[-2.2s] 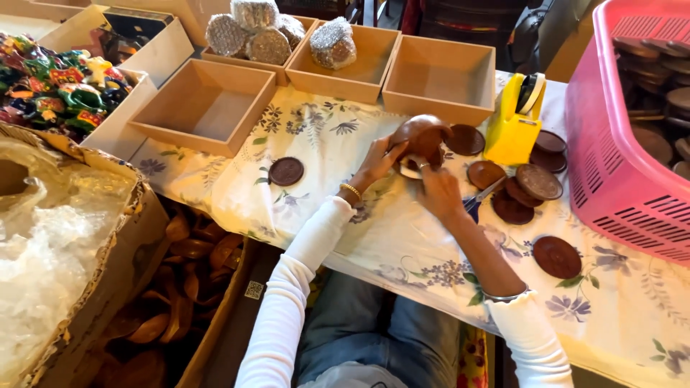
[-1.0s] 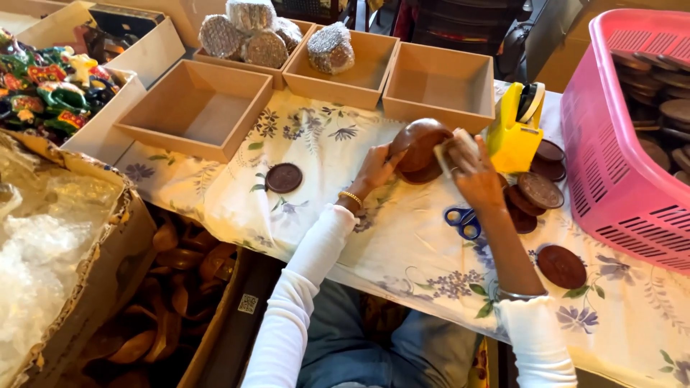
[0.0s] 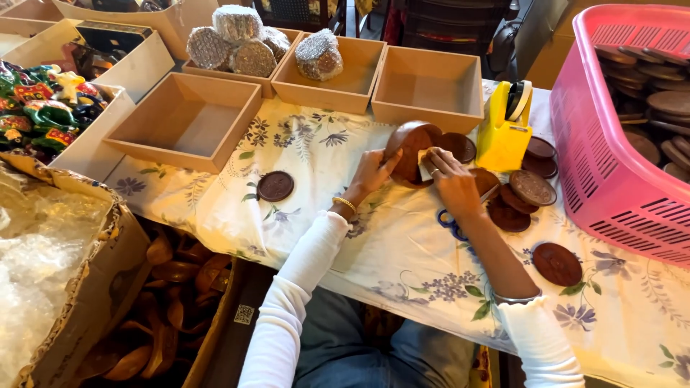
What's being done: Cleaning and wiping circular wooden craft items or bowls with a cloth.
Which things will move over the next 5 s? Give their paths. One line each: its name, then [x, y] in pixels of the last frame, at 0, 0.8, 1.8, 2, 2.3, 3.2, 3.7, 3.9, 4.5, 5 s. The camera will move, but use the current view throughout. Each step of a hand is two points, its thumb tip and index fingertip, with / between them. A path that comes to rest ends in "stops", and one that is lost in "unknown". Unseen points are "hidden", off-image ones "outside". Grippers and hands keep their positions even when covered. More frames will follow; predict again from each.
folded white wiping cloth: [428, 163] [425, 166] [414, 181] [432, 164] [406, 178] [405, 181] [410, 177] [434, 164] [423, 170] [439, 156]
left hand: [401, 153]/[394, 164] [403, 156]/[396, 159] [402, 157]/[394, 161] [403, 156]/[394, 164] [398, 156]/[390, 161] [396, 161]/[393, 161] [397, 163]/[393, 162] [398, 164]/[394, 162] [399, 165]/[403, 150] [403, 157]/[397, 142]
right hand: [435, 175]/[424, 159] [433, 177]/[422, 160] [422, 190]/[413, 172] [438, 179]/[425, 170] [419, 191]/[412, 179] [417, 192]/[408, 176] [424, 190]/[413, 179] [433, 182]/[421, 172] [433, 186]/[424, 172] [439, 178]/[428, 168]

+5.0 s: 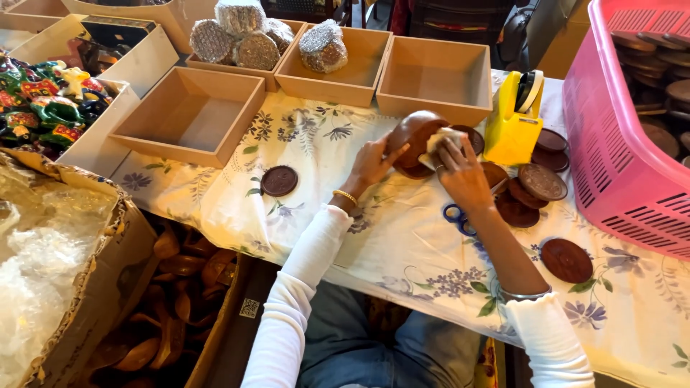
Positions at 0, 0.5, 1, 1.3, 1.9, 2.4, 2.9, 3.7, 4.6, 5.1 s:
folded white wiping cloth: [442, 145] [434, 158] [414, 169] [439, 156] [427, 165] [442, 154] [446, 150] [434, 150] [433, 153] [428, 158]
left hand: [406, 146]/[399, 132] [411, 150]/[405, 124] [398, 143]/[394, 128] [403, 145]/[397, 131] [404, 146]/[398, 131] [401, 144]/[397, 130] [402, 144]/[398, 131] [398, 138]/[398, 130] [396, 139]/[392, 131] [392, 136]/[385, 127]
right hand: [442, 168]/[431, 157] [437, 176]/[424, 164] [427, 185]/[418, 171] [439, 177]/[430, 168] [435, 183]/[424, 173] [438, 177]/[428, 164] [444, 170]/[430, 163] [450, 177]/[430, 151] [444, 182]/[435, 148] [431, 187]/[431, 151]

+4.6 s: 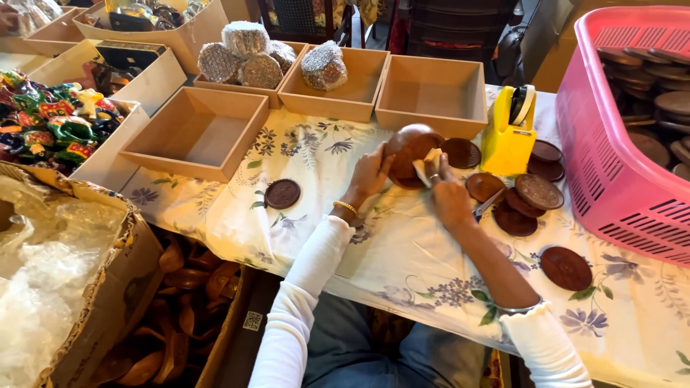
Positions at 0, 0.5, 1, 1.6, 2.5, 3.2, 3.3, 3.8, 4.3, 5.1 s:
round wooden coaster holder: [413, 155] [406, 151] [408, 154] [403, 154] [406, 156] [412, 157] [411, 157] [429, 192] [421, 186] [430, 170]
folded white wiping cloth: [427, 166] [423, 171] [425, 169] [410, 178] [426, 174] [397, 184] [399, 184] [454, 156] [486, 155] [466, 152]
left hand: [391, 154]/[387, 147] [387, 151]/[380, 143] [396, 156]/[389, 149] [391, 150]/[382, 150] [394, 152]/[382, 140] [395, 159]/[387, 139] [398, 156]/[387, 139] [430, 195]/[415, 179] [386, 177]/[405, 168] [420, 199]/[421, 177]
right hand: [439, 194]/[429, 162] [427, 200]/[426, 164] [437, 191]/[430, 158] [415, 184]/[406, 167] [430, 189]/[419, 183] [402, 198]/[407, 182] [405, 194]/[406, 176] [458, 156]/[455, 152] [499, 150]/[493, 146] [468, 154]/[474, 139]

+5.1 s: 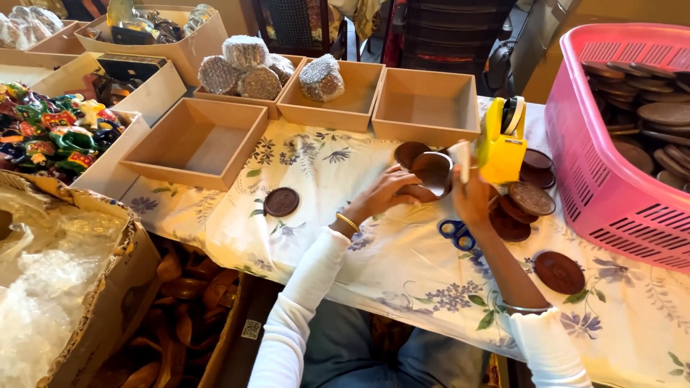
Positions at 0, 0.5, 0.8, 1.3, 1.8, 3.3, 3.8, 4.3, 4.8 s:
round wooden coaster holder: [425, 178] [407, 189] [415, 185] [407, 190] [412, 182] [401, 178] [427, 190] [399, 185] [431, 183]
folded white wiping cloth: [460, 161] [418, 187] [445, 177] [416, 181] [422, 164] [413, 133] [438, 161] [406, 170] [457, 170]
left hand: [415, 207]/[416, 185] [394, 163]/[398, 181] [384, 156]/[387, 179] [391, 159]/[390, 183] [392, 154]/[400, 179] [394, 142]/[405, 155] [396, 161]/[406, 166] [380, 155]/[386, 173] [412, 160]/[411, 172]
right hand: [462, 163]/[468, 149] [417, 192]/[414, 175] [453, 168]/[441, 168] [412, 187]/[415, 165] [427, 170]/[420, 154] [410, 126]/[420, 129] [433, 151]/[443, 168] [407, 165]/[409, 149] [473, 158]/[449, 168]

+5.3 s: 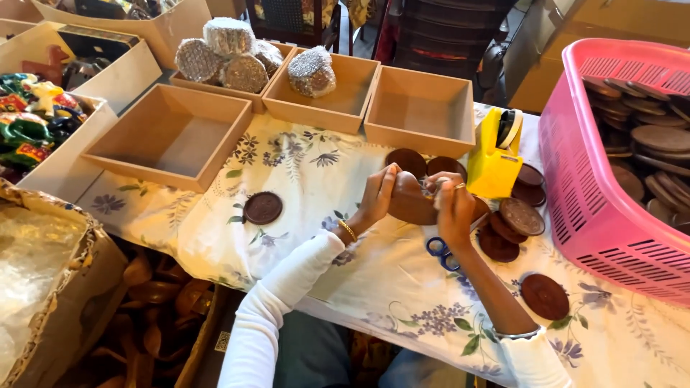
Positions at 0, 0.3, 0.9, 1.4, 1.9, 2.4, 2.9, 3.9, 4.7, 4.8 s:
round wooden coaster holder: [414, 200] [417, 196] [417, 198] [417, 197] [412, 202] [425, 206] [437, 202] [435, 205] [429, 194] [437, 208]
folded white wiping cloth: [436, 186] [450, 182] [451, 185] [453, 189] [433, 205] [459, 182] [412, 212] [421, 206] [462, 182] [462, 188]
left hand: [390, 167]/[398, 178] [386, 165]/[396, 175] [386, 166]/[397, 175] [386, 167]/[398, 175] [394, 172]/[402, 183] [418, 196]/[406, 182] [418, 223]/[423, 213] [418, 227]/[419, 219] [429, 221]/[428, 208] [430, 231]/[430, 219]
right hand: [447, 182]/[433, 183] [453, 178]/[438, 182] [456, 182]/[439, 186] [460, 182]/[437, 187] [417, 199]/[426, 190] [467, 178]/[447, 185] [399, 227]/[406, 202] [411, 211]/[418, 184] [463, 190]/[455, 178] [484, 185]/[455, 184]

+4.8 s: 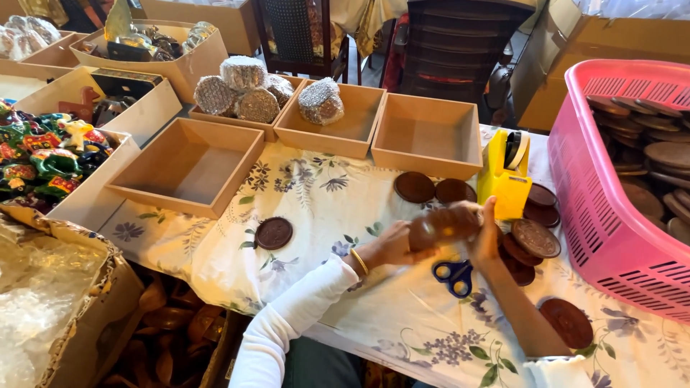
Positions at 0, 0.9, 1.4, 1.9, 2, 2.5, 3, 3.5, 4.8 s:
round wooden coaster holder: [443, 228] [429, 205] [429, 204] [430, 217] [428, 215] [419, 223] [401, 226] [420, 214] [404, 212]
folded white wiping cloth: [469, 208] [458, 212] [455, 216] [450, 217] [448, 217] [440, 219] [415, 206] [429, 202] [402, 206]
left hand: [436, 251]/[436, 239] [435, 232]/[430, 221] [432, 229]/[422, 218] [432, 239]/[425, 205] [432, 238]/[415, 188] [429, 228]/[417, 197] [391, 200]/[392, 208] [401, 190]/[406, 196] [398, 185]/[401, 193]
right hand: [491, 205]/[462, 203] [470, 210]/[459, 201] [473, 210]/[456, 219] [478, 204]/[451, 205] [475, 202]/[450, 210] [435, 218]/[438, 214] [424, 225]/[411, 203] [439, 200]/[421, 191] [397, 200]/[406, 192]

